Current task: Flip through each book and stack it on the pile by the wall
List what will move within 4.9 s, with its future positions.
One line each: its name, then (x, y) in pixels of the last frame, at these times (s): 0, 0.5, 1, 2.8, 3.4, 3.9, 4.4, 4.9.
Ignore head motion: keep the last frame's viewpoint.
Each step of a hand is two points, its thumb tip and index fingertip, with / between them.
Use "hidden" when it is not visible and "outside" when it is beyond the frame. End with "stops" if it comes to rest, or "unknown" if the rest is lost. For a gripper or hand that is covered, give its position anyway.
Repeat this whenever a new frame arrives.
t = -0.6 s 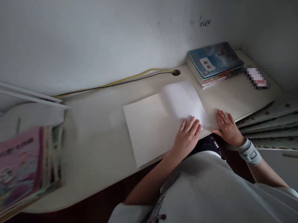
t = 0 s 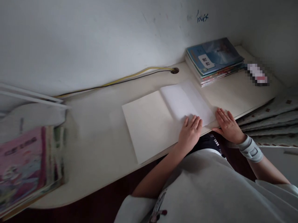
blue math textbook with clear plastic cover: (170, 121) (174, 118) (156, 125) (151, 126) (155, 122) (156, 121) (157, 122) (153, 124)
left hand: (199, 128)/(203, 121) (200, 129)/(208, 121) (123, 142)/(114, 129) (113, 142)/(116, 133) (120, 138)/(122, 131) (130, 129)/(131, 126) (131, 132)/(133, 135) (130, 132)/(133, 133)
right hand: (212, 130)/(215, 112) (218, 113)/(216, 101) (156, 119)/(150, 102) (105, 136)/(110, 126) (169, 115)/(168, 104) (170, 114)/(171, 103) stops

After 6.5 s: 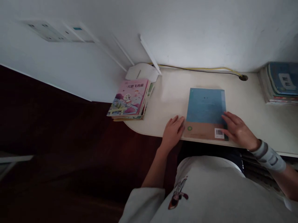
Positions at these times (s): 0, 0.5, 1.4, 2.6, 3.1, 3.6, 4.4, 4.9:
blue math textbook with clear plastic cover: (206, 114) (207, 114) (221, 111) (239, 113) (241, 119) (240, 120) (238, 112) (239, 112)
left hand: (182, 127)/(185, 118) (179, 125)/(178, 113) (193, 114)/(193, 109) (183, 108)/(181, 111) (173, 114)/(167, 102) (204, 121)/(197, 108) (229, 133)/(223, 115) (230, 131)/(223, 114)
right hand: (222, 130)/(220, 117) (183, 121)/(183, 121) (194, 117)/(197, 117) (291, 120)/(267, 122) (240, 120)/(236, 114) (217, 132)/(217, 124) (246, 124)/(254, 113) (248, 121)/(257, 110)

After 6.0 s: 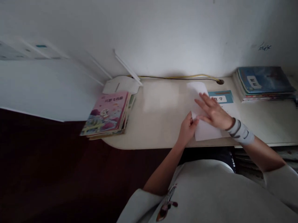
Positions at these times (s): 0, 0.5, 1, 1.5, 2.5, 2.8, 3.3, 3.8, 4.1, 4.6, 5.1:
blue math textbook with clear plastic cover: (215, 114) (215, 115) (214, 116) (214, 115) (209, 115) (210, 114) (209, 114) (209, 114) (207, 115) stops
left hand: (198, 119)/(196, 111) (190, 124)/(178, 113) (177, 122)/(174, 111) (187, 124)/(183, 114) (184, 128)/(184, 118) (180, 129)/(182, 119) (180, 130)/(182, 120) (180, 131)/(182, 120) (194, 134)/(190, 121) (195, 134)/(200, 125) (191, 135)/(195, 125)
right hand: (195, 117)/(193, 99) (189, 114)/(189, 104) (186, 115)/(186, 105) (185, 115)/(185, 104) (194, 133)/(190, 132) (190, 135)/(186, 132) (186, 137)/(184, 132) (193, 96)/(196, 86) (192, 98)/(193, 91) (193, 95)/(195, 89) (190, 104)/(190, 92)

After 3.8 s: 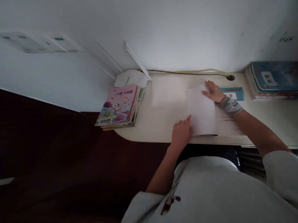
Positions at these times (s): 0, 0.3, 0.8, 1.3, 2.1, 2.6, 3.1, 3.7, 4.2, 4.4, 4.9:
blue math textbook with clear plastic cover: (217, 111) (216, 112) (216, 111) (214, 112) (214, 111) (215, 109) (231, 111) (229, 111) (222, 120) (219, 125) (218, 125)
left hand: (188, 126)/(190, 116) (202, 131)/(198, 117) (203, 131)/(208, 122) (199, 131)/(203, 122) (167, 105)/(176, 110) unknown
right hand: (202, 92)/(205, 82) (200, 94)/(202, 86) (202, 91)/(203, 84) (198, 99)/(199, 87) (210, 101)/(210, 91) (204, 93)/(206, 86) (271, 80)/(264, 70) (240, 127)/(239, 125) (250, 118)/(265, 107) (243, 107)/(241, 104) (240, 103)/(242, 106)

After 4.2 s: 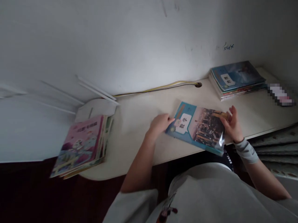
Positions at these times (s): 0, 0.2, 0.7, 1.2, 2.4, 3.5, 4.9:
blue math textbook with clear plastic cover: (198, 127) (196, 134) (197, 134) (197, 134) (197, 135) (196, 135) (196, 130)
left hand: (175, 120)/(170, 124) (167, 124)/(164, 129) (167, 117)/(166, 119) (169, 121)/(165, 111) (174, 131)/(167, 124) (165, 123)/(166, 123) (206, 139)/(195, 123)
right hand: (221, 119)/(230, 105) (211, 111)/(211, 108) (210, 107)/(213, 109) (209, 106)/(208, 99) (215, 112)/(216, 114) (210, 106)/(211, 108) (212, 104)/(211, 102)

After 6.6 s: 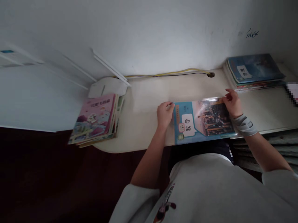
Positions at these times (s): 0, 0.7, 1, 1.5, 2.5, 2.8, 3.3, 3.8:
left hand: (173, 104)/(174, 104) (178, 105)/(178, 102) (179, 101)/(176, 105) (191, 101)/(188, 106) (203, 110)/(200, 102) (201, 113)/(200, 103) (189, 109)/(186, 103) (191, 103)/(185, 105)
right hand: (224, 98)/(225, 90) (222, 98)/(222, 97) (221, 95)/(225, 99) (216, 99)/(222, 102) (201, 101)/(199, 101) (194, 117)/(194, 102) (210, 110)/(209, 99) (210, 109)/(210, 100)

